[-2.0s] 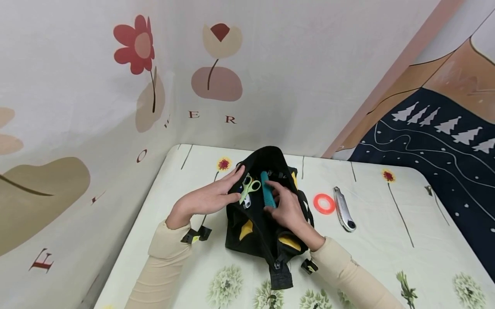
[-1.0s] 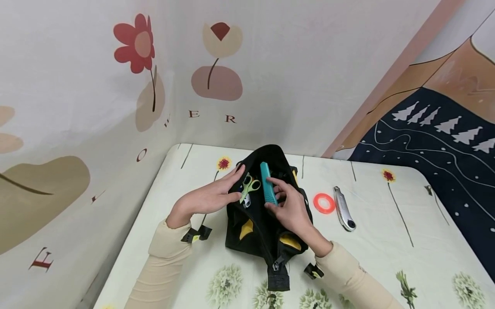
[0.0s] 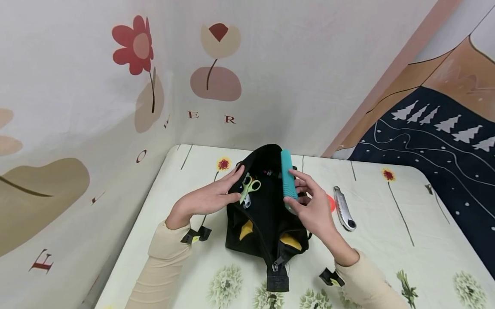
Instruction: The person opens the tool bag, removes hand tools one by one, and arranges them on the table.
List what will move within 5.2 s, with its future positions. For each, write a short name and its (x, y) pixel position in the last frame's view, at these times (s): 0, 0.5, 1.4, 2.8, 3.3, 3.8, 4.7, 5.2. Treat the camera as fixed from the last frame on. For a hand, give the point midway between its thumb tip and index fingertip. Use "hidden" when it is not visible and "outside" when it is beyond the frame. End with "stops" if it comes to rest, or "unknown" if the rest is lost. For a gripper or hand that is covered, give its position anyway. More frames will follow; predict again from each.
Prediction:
teal utility knife: (289, 181) (325, 185) (361, 190) (357, 207) (357, 208) (358, 210) stops
right hand: (281, 186) (317, 190) (355, 192) (353, 212) (353, 214) (353, 212) (343, 185) (319, 174)

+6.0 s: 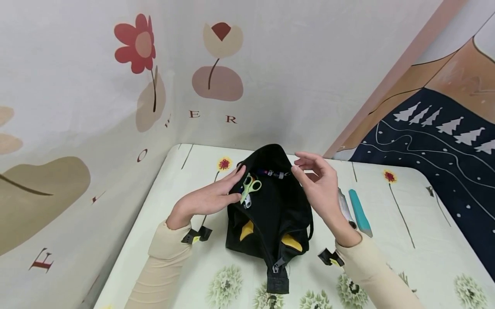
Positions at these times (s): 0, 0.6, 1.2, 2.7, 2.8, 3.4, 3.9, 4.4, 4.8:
light green scissors: (249, 189) (249, 189) (249, 189) (249, 189) (249, 189) (248, 188) (249, 188) (254, 195) (261, 202)
right hand: (288, 161) (260, 160) (251, 171) (249, 179) (249, 180) (248, 179) (248, 177) (251, 177) (252, 182)

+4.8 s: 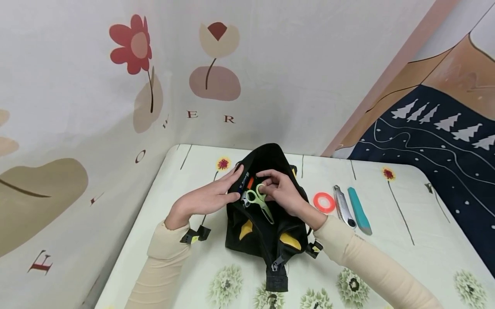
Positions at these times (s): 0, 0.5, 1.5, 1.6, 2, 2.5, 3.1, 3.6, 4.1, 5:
light green scissors: (260, 201) (264, 204) (278, 186) (280, 186) (293, 186) (324, 184) (354, 186) (373, 191) (378, 196) (374, 206)
right hand: (251, 181) (252, 184) (270, 159) (273, 158) (287, 161) (319, 161) (351, 165) (371, 171) (374, 177) (368, 190)

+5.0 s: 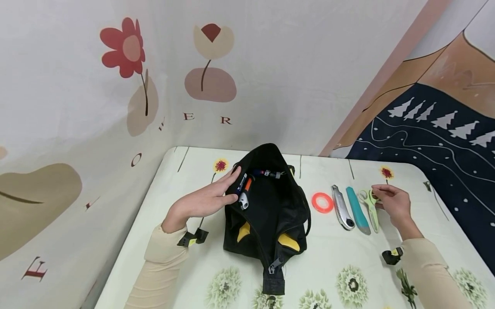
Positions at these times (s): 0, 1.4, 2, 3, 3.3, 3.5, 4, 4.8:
right hand: (366, 189) (372, 194) (360, 178) (321, 170) (303, 169) (291, 170) (270, 172) (248, 181)

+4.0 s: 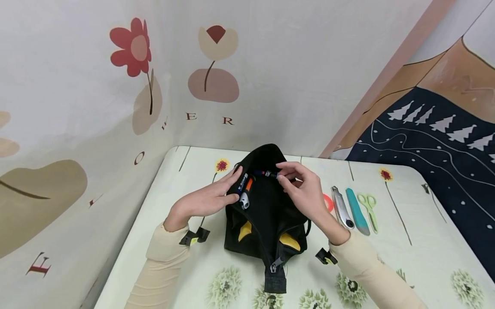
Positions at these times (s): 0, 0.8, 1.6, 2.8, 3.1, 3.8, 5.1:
right hand: (272, 172) (249, 180) (245, 188) (244, 184) (244, 182) (243, 185) (251, 186)

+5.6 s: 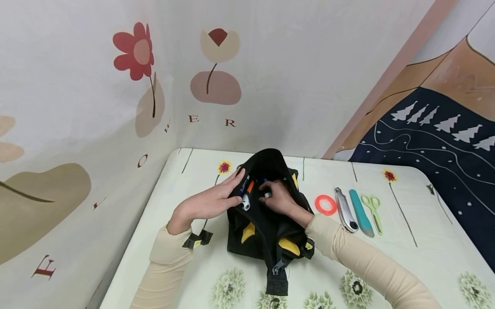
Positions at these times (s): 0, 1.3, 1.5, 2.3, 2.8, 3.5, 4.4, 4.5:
blue glue stick: (267, 190) (261, 190) (260, 190) (273, 180) (302, 177) (346, 180) (380, 200) (382, 201)
right hand: (253, 194) (254, 189) (253, 188) (268, 178) (298, 173) (343, 175) (379, 198) (381, 200)

